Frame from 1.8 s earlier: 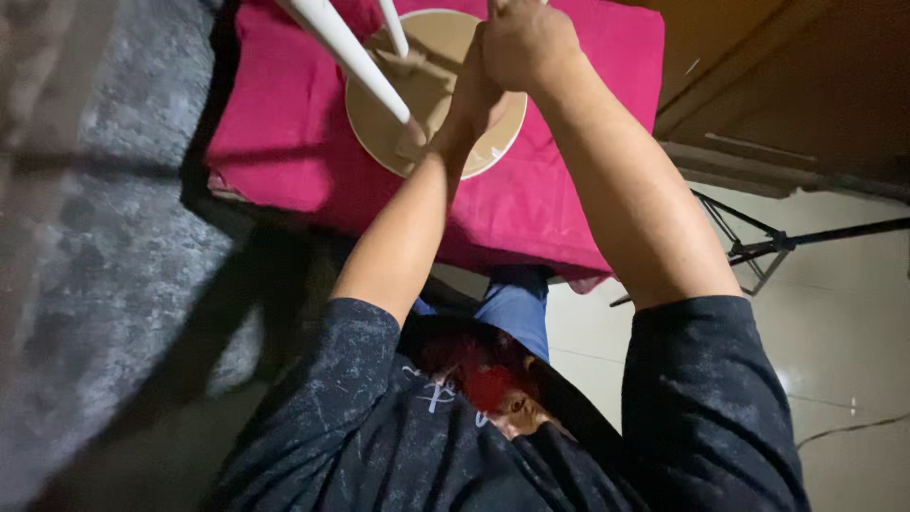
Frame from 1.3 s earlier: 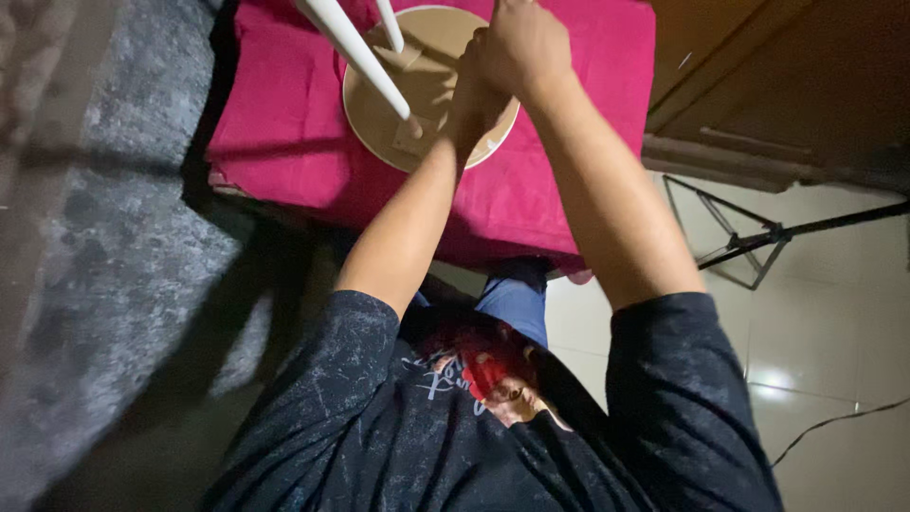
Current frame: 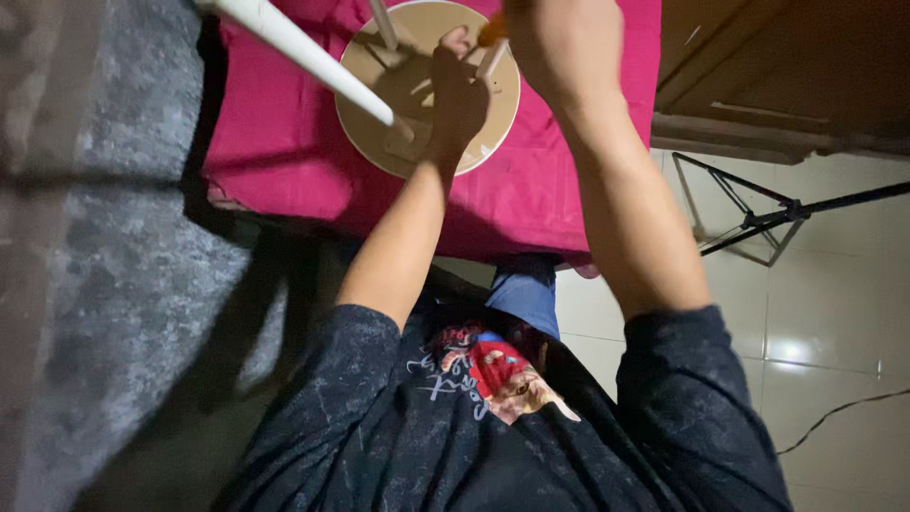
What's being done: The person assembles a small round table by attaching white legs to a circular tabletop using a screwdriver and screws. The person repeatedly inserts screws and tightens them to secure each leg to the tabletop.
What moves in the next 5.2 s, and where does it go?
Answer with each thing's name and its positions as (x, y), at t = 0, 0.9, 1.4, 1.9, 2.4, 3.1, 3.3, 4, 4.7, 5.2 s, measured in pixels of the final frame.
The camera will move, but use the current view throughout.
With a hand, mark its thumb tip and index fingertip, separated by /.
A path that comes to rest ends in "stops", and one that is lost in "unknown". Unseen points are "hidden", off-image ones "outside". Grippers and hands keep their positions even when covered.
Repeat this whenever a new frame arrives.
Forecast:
small round table with white legs: (427, 88) (440, 82) (441, 70) (438, 77) stops
orange-handled screwdriver: (491, 31) (535, 151) (545, 149) stops
small metal screw: hidden (586, 124) hidden hidden hidden hidden (577, 113) (508, 103) (488, 110) hidden
left hand: (478, 64)/(465, 28) outside/(523, 15) (549, 21)/(527, 48) (552, 38)/(538, 52) (486, 123)/(464, 75) (488, 122)/(464, 73) (489, 123)/(467, 74) (491, 122)/(471, 74) (490, 130)/(472, 79) (490, 119)/(489, 108)
right hand: (515, 0)/(524, 12) (526, 176)/(556, 173) (587, 120)/(596, 116) (579, 115)/(584, 114) (577, 116)/(584, 113) (584, 120)/(591, 114) (583, 116)/(592, 109) (513, 105)/(511, 102) (498, 110)/(502, 111) (501, 108)/(501, 110)

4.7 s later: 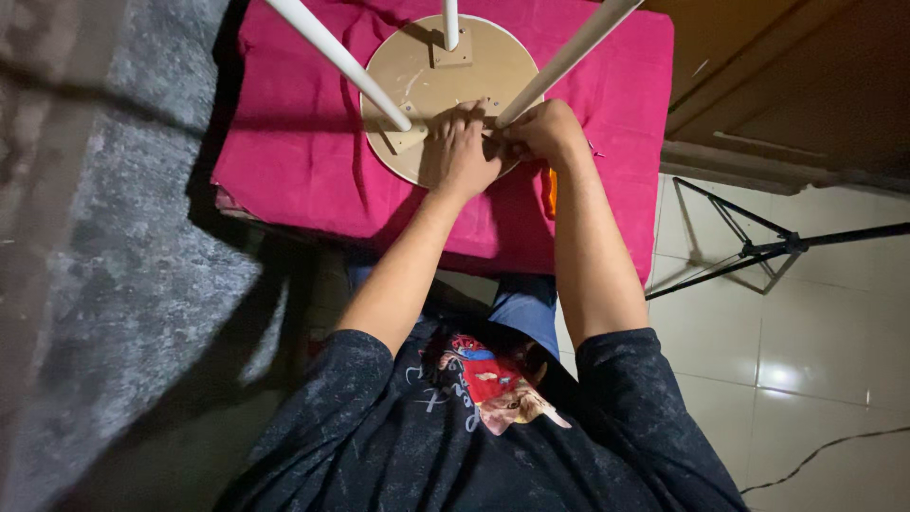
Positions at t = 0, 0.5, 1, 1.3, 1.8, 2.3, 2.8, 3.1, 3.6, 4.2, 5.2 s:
orange-handled screwdriver: (550, 182) (550, 182) (550, 182) (555, 166) (595, 147) (538, 119) (524, 120) (512, 112) hidden hidden hidden
left hand: (498, 152)/(481, 103) (497, 141)/(497, 131) (498, 146)/(497, 138) (504, 142)/(499, 136) (502, 144)/(497, 136) (501, 141)/(499, 134) (501, 141)/(498, 132) (495, 136)/(499, 123) (507, 111)/(506, 83) (517, 104)/(515, 75) (503, 95)/(499, 75)
right hand: (506, 134)/(510, 134) (508, 132)/(508, 133) (555, 124)/(555, 130) (549, 199)/(578, 191) (609, 155)/(620, 130) (547, 130)/(556, 93) (535, 126)/(538, 90) (513, 111)/(526, 80) (493, 90)/(519, 71) (506, 93)/(529, 75) (493, 97)/(514, 75)

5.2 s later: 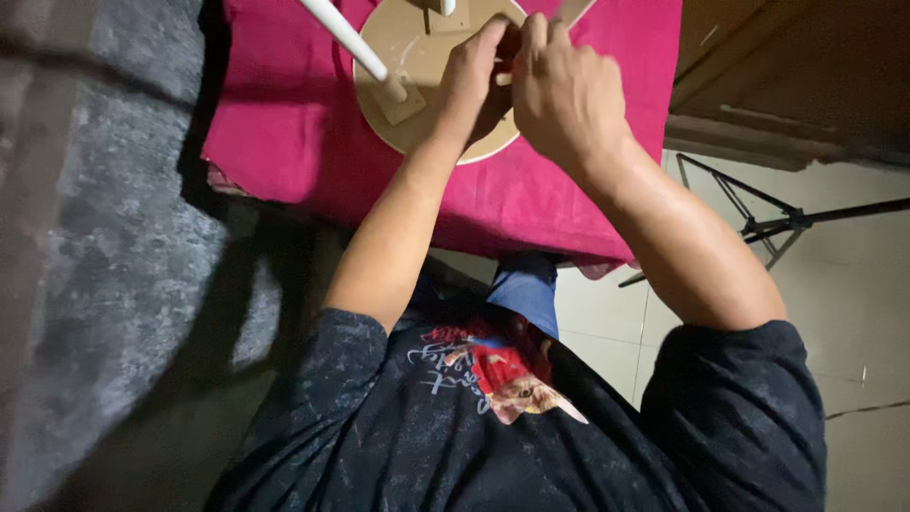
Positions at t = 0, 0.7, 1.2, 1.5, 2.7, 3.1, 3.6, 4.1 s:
orange-handled screwdriver: hidden (527, 84) (521, 91) (534, 91) (522, 91) (558, 98) (541, 71) (532, 80)
left hand: (524, 62)/(522, 39) (535, 76)/(536, 53) (533, 101)/(521, 69) (519, 124)/(494, 48) (512, 106)/(508, 64) (495, 100)/(511, 75) (504, 103)/(514, 76) (540, 99)/(531, 68)
right hand: (515, 62)/(539, 37) (548, 78)/(551, 48) (534, 84)/(554, 66) (542, 91)/(567, 53) (526, 85)/(558, 56) (556, 98)/(579, 72) (532, 81)/(559, 43) (530, 80)/(563, 46)

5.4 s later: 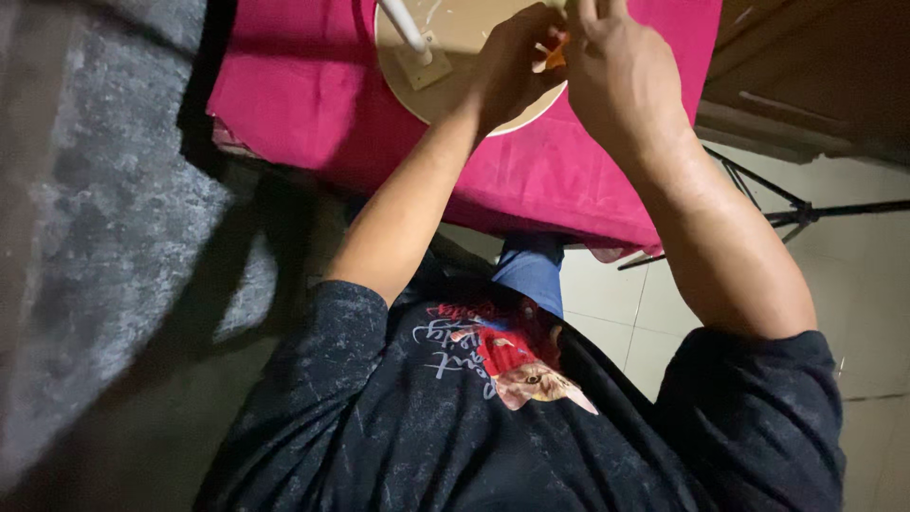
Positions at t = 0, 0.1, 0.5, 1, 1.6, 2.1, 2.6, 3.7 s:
orange-handled screwdriver: (556, 54) (553, 58) (557, 51) (553, 54) (556, 35) (618, 59) (618, 137) (591, 145)
left hand: (574, 68)/(570, 28) (573, 65)/(564, 21) (564, 57)/(561, 14) (566, 67)/(557, 28) (559, 59)/(558, 32) (520, 68)/(527, 59) (537, 77)/(533, 75) (414, 8)/outside
right hand: (571, 44)/(585, 3) (561, 37)/(594, 9) (554, 27)/(593, 19) (565, 27)/(589, 30) (556, 31)/(580, 23) (660, 39)/(678, 51) (674, 106)/(661, 139) (586, 4)/(593, 0)

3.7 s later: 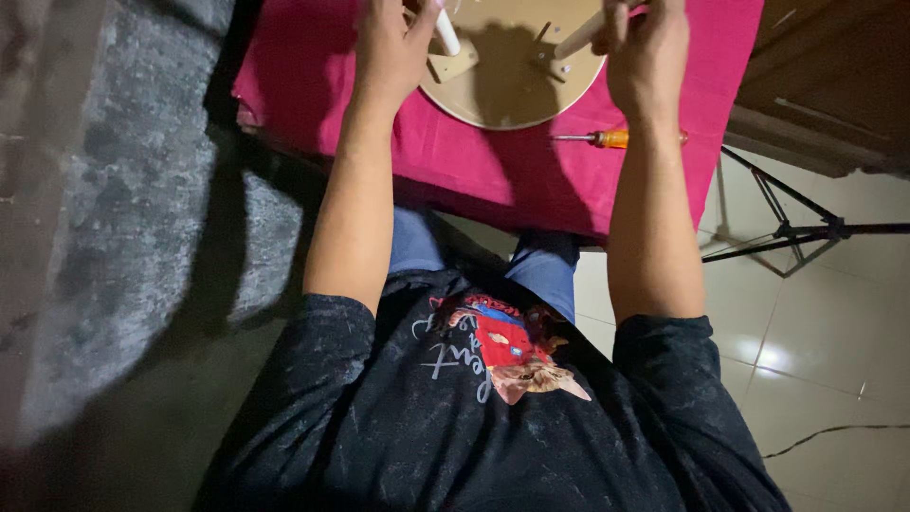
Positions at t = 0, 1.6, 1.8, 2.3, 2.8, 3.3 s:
small round table with white legs: (503, 31) (515, 46) (524, 40) (527, 42) (510, 41) (505, 42)
left hand: (440, 0)/outside (642, 45)/(624, 10) (629, 34)/(616, 14) (599, 17)/(571, 57) (525, 15)/(526, 41) (534, 33)/(519, 51)
right hand: outside (684, 44)/(689, 36) (647, 85)/(664, 69) (641, 92)/(660, 78) (656, 85)/(668, 76) (546, 77)/(549, 72)

